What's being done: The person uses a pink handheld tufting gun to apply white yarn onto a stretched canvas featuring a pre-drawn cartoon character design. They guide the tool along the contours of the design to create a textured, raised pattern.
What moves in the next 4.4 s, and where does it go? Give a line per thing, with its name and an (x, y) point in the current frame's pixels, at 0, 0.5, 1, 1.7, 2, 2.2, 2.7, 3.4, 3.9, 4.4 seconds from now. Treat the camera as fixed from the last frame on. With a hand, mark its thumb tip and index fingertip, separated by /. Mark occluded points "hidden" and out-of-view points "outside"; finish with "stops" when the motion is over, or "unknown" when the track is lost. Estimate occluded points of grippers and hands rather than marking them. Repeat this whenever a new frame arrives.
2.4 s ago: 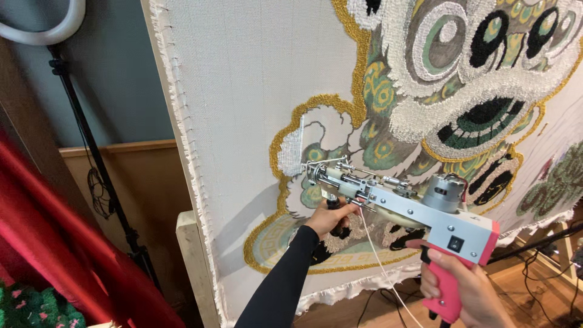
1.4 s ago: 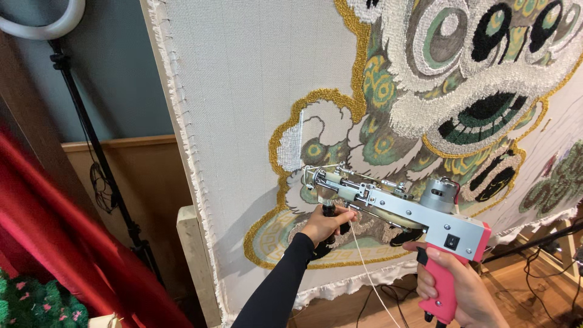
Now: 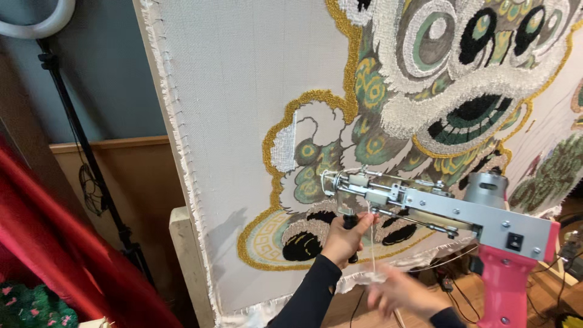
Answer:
pink and silver tufting gun: (446, 208) (376, 171) (361, 203) (374, 205) (379, 193) (394, 197) (412, 214) (412, 212) (399, 207) (396, 206)
white yarn strand: (373, 251) (371, 236) (429, 118) (351, 319) (321, 274) (307, 321) (329, 283) (318, 302) (313, 287) (314, 284)
left hand: (369, 214)/(373, 217) (308, 201)/(316, 204) (294, 226)/(301, 226) (300, 227)/(304, 225) (311, 221)/(314, 220) (319, 220)/(322, 223) (331, 224)/(331, 224) (337, 212)/(324, 217) (328, 209)/(317, 212) (326, 206)/(316, 207)
right hand: (388, 279)/(378, 268) (483, 224)/(477, 229) (452, 86)/(455, 83) (447, 206)/(440, 199) (433, 222)/(406, 229) (425, 217)/(401, 230) (443, 238)/(420, 250) (436, 241)/(429, 252) (421, 237)/(414, 247) (417, 234)/(410, 245)

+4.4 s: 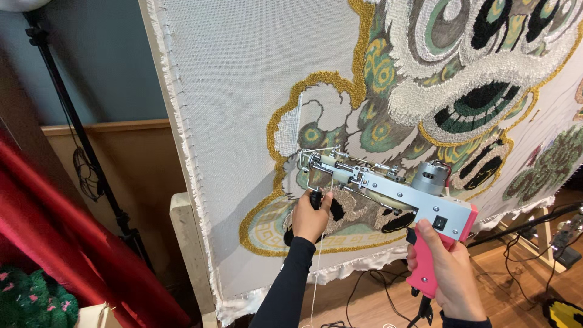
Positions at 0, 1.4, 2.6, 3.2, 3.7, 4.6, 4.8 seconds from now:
pink and silver tufting gun: (404, 195) (369, 192) (382, 191) (420, 205) (417, 209) (405, 201) (401, 198)
white yarn strand: (317, 272) (322, 246) (327, 251) (337, 254) (336, 265) (324, 259) (322, 259)
left hand: (331, 194)/(320, 195) (311, 175)/(308, 178) (328, 180)/(324, 177) (347, 194)/(347, 197) (345, 202)/(345, 204) (335, 205)/(331, 208) (333, 204)/(329, 207)
right hand: (424, 224)/(416, 235) (367, 220)/(364, 224) (387, 225)/(374, 220) (435, 246)/(410, 239) (433, 249)/(409, 244) (420, 237)/(397, 236) (416, 234)/(394, 234)

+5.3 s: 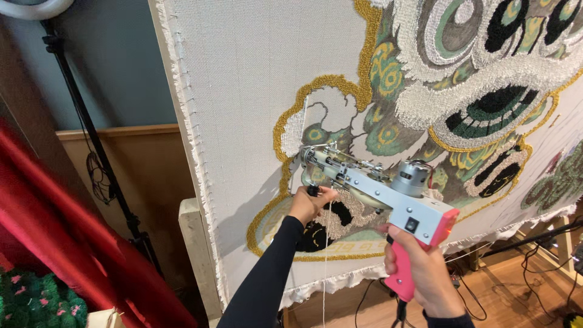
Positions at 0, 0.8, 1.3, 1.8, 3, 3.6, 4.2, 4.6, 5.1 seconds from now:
pink and silver tufting gun: (386, 197) (381, 192) (386, 194) (416, 205) (423, 211) (415, 205) (400, 195) (387, 192) (376, 196)
white yarn strand: (326, 260) (344, 251) (343, 253) (335, 300) (333, 268) (332, 262) (328, 258) (331, 258) (324, 254)
left hand: (336, 192)/(331, 196) (332, 185)/(328, 183) (335, 186)/(329, 181) (350, 198)/(348, 196) (352, 208)/(346, 213) (347, 202)/(341, 205) (339, 194)/(339, 199) (334, 187)/(332, 186) (327, 183)/(326, 181)
right hand: (395, 231)/(382, 230) (384, 225)/(377, 230) (390, 229)/(377, 228) (433, 243)/(409, 238) (446, 252)/(417, 249) (436, 242)/(409, 242) (414, 229)/(394, 232) (398, 227)/(383, 229) (382, 230)/(375, 233)

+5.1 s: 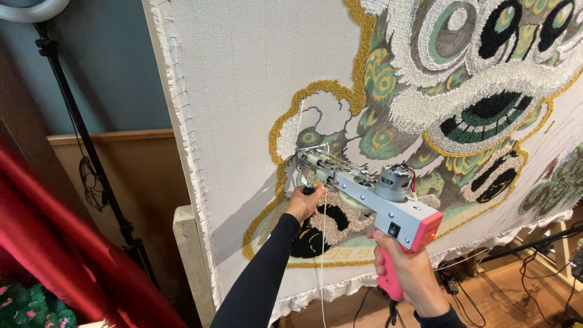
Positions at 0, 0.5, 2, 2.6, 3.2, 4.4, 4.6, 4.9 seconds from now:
pink and silver tufting gun: (373, 200) (374, 202) (456, 216) (456, 226) (447, 225) (437, 219) (430, 215) (424, 208)
white yarn strand: (322, 260) (337, 263) (368, 269) (368, 271) (367, 267) (340, 270) (340, 270) (337, 264)
left hand: (324, 187)/(323, 185) (323, 186)/(325, 186) (343, 189)/(332, 177) (299, 151)/(293, 167) (324, 182)/(318, 182) (355, 209)/(348, 214) (354, 201)/(349, 203) (349, 197)/(345, 198)
right hand: (379, 235)/(372, 239) (379, 237)/(372, 239) (480, 270)/(441, 251) (482, 279)/(442, 259) (475, 278)/(431, 261) (466, 264)/(424, 257) (454, 261)/(416, 252) (447, 253)/(412, 248)

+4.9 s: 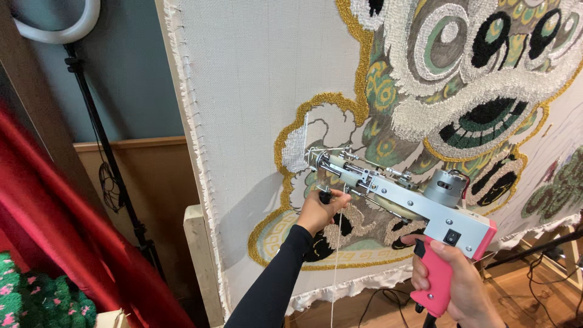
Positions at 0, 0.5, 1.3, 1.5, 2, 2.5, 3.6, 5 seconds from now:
pink and silver tufting gun: (416, 205) (409, 199) (406, 200) (406, 199) (406, 199) (416, 200) (411, 196) (384, 181)
white yarn strand: (336, 260) (333, 260) (332, 259) (332, 259) (332, 260) (335, 259) (331, 260) (323, 249)
left hand: (347, 197)/(344, 198) (343, 194)/(338, 196) (341, 192)/(338, 194) (340, 192)/(338, 194) (341, 192)/(340, 193) (343, 195)/(342, 197) (341, 193)/(339, 195) (330, 181)/(327, 187)
right hand: (436, 245)/(405, 242) (425, 236)/(397, 236) (422, 236)/(395, 236) (422, 236)/(395, 236) (423, 236)/(396, 236) (438, 239)/(406, 238) (428, 232)/(399, 233) (392, 214)/(379, 215)

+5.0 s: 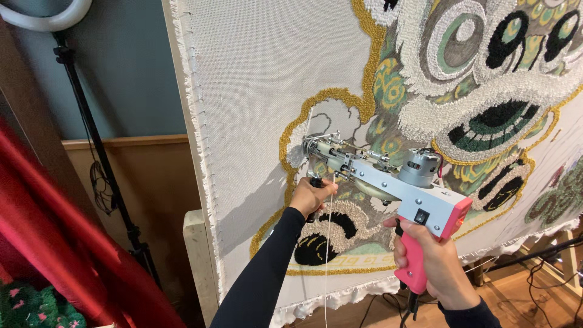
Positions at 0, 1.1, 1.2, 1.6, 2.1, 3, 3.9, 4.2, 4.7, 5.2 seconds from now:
pink and silver tufting gun: (394, 187) (393, 182) (393, 181) (398, 172) (399, 167) (423, 173) (474, 201) (453, 204) (436, 206) (428, 200)
white yarn strand: (327, 255) (338, 244) (343, 243) (352, 227) (363, 239) (374, 243) (381, 264) (371, 265) (351, 264) (348, 264)
left hand: (335, 184)/(332, 191) (333, 172)/(330, 172) (334, 171)/(329, 176) (335, 163)/(334, 163) (334, 157)/(334, 156) (356, 169)/(357, 173) (384, 188)/(379, 190) (374, 194)/(373, 199) (359, 206)/(355, 210) (354, 203)/(348, 208)
right hand: (406, 223)/(391, 224) (402, 218)/(390, 223) (402, 216)/(392, 223) (407, 209)/(397, 216) (409, 203)/(396, 210) (443, 215)/(417, 210) (503, 256)/(455, 241) (482, 253)/(440, 245) (464, 252)/(427, 248) (452, 242)/(418, 240)

